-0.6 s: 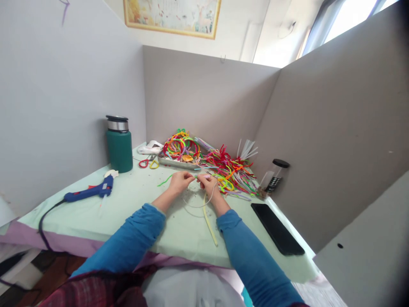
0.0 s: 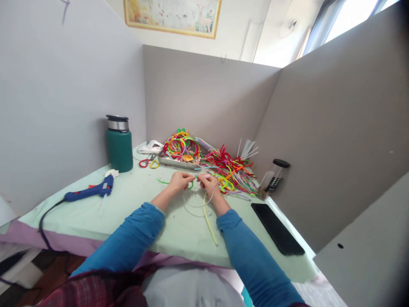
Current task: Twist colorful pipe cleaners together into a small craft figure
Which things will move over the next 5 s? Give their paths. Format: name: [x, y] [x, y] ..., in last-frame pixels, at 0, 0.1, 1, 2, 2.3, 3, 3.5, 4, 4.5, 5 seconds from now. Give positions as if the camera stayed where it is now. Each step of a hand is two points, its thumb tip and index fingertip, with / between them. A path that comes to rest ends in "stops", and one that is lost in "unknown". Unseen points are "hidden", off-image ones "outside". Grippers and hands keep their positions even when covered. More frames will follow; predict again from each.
green pipe cleaner: [190, 186] [191, 187] [195, 186] [194, 186] [194, 185] [192, 186] [189, 183] [184, 185] [182, 183] [181, 179]
left hand: [196, 177]/[194, 181] [196, 177]/[194, 181] [197, 177]/[194, 184] [197, 177]/[192, 185] [197, 183]/[194, 184] [194, 179]/[193, 183] [197, 176]/[195, 181] [196, 174]/[194, 181] [194, 174]/[192, 182] [192, 168]/[190, 177]

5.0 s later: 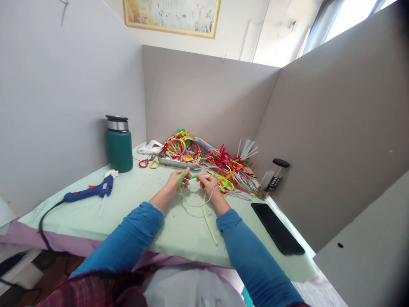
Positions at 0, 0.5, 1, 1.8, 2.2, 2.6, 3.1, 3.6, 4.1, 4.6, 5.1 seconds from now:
green pipe cleaner: [181, 179] [175, 171] [174, 171] [172, 177] [171, 179] [170, 180] [190, 184] [192, 186] [192, 186] [191, 186] [191, 181]
left hand: [192, 168]/[189, 177] [197, 173]/[194, 176] [194, 177]/[193, 177] [193, 180]/[194, 180] [193, 179]/[192, 177] [193, 179]/[193, 180] [196, 179]/[193, 183] [195, 178]/[194, 182] stops
right hand: [199, 175]/[198, 180] [199, 175]/[198, 181] [198, 175]/[198, 181] [198, 176]/[198, 183] [198, 175]/[198, 181] [198, 175]/[198, 181] [198, 175]/[198, 181] [198, 176]/[198, 181] [198, 175]/[198, 181] [198, 175]/[197, 181] [190, 183]/[193, 188]

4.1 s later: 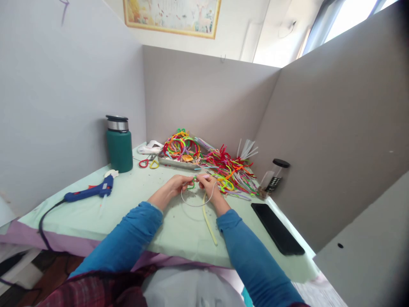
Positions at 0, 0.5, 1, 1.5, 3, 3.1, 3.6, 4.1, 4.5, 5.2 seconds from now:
green pipe cleaner: [192, 186] [191, 186] [191, 181] [186, 199] [190, 189] stops
right hand: [198, 176]/[198, 181] [198, 175]/[197, 181] [190, 183]/[193, 188] [192, 182]/[195, 188] [192, 181]/[195, 179] [192, 181]/[195, 178] [193, 180]/[195, 179] [196, 180]/[197, 180] stops

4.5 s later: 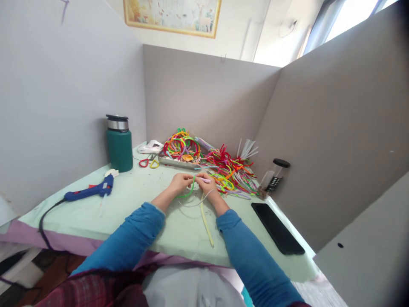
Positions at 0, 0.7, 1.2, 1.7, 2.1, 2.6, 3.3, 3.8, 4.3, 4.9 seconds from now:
green pipe cleaner: [191, 189] [190, 187] [191, 187] [192, 189] [186, 191] [182, 188] [175, 176] [175, 175] [177, 171] [163, 189]

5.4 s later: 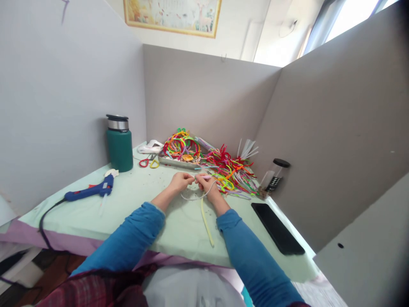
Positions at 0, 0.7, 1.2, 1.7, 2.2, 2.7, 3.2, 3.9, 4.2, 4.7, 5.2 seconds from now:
green pipe cleaner: [194, 178] [194, 178] [193, 181] [191, 183] [190, 186] [191, 187] [193, 189] [190, 196] [187, 194] [186, 192] [191, 177]

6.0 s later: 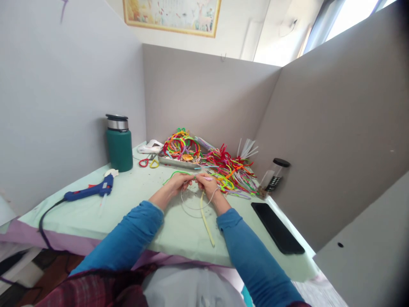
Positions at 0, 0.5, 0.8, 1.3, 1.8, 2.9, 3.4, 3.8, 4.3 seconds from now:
green pipe cleaner: [178, 172] [179, 173] [176, 174] [169, 181] [166, 185] [188, 196] [190, 195] stops

